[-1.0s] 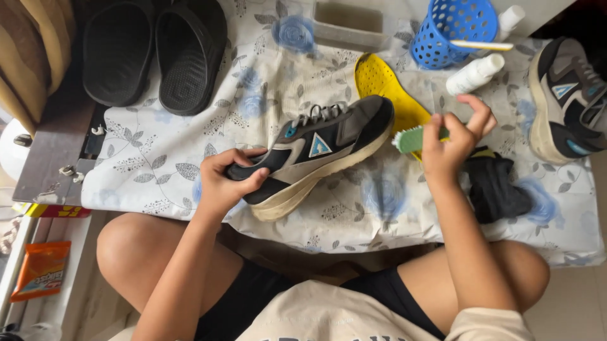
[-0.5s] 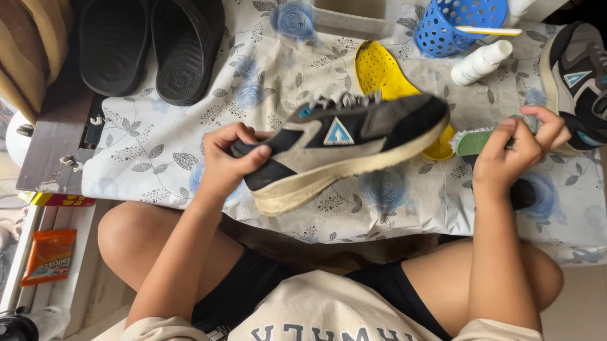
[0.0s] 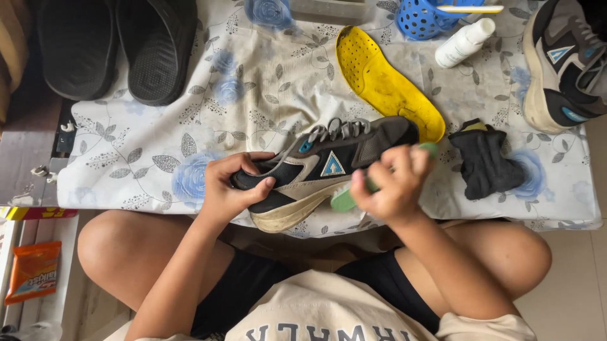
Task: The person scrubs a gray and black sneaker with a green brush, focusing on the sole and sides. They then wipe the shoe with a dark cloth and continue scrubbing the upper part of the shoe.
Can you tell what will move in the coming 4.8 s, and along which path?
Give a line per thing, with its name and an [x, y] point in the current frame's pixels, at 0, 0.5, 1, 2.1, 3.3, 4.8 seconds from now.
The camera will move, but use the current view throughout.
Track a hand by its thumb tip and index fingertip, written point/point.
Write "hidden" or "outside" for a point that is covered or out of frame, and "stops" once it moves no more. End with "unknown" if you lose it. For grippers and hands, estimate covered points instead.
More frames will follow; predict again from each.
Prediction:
gray and black sneaker: [327, 170] [324, 159] stops
green scrub brush: [375, 182] [398, 155] [405, 152] [395, 155] [427, 115] [448, 103]
right hand: [375, 161]/[390, 179] [406, 141]/[411, 159] [418, 132]/[420, 148] [404, 122]/[415, 140] [430, 99]/[439, 109] [459, 87]/[464, 110]

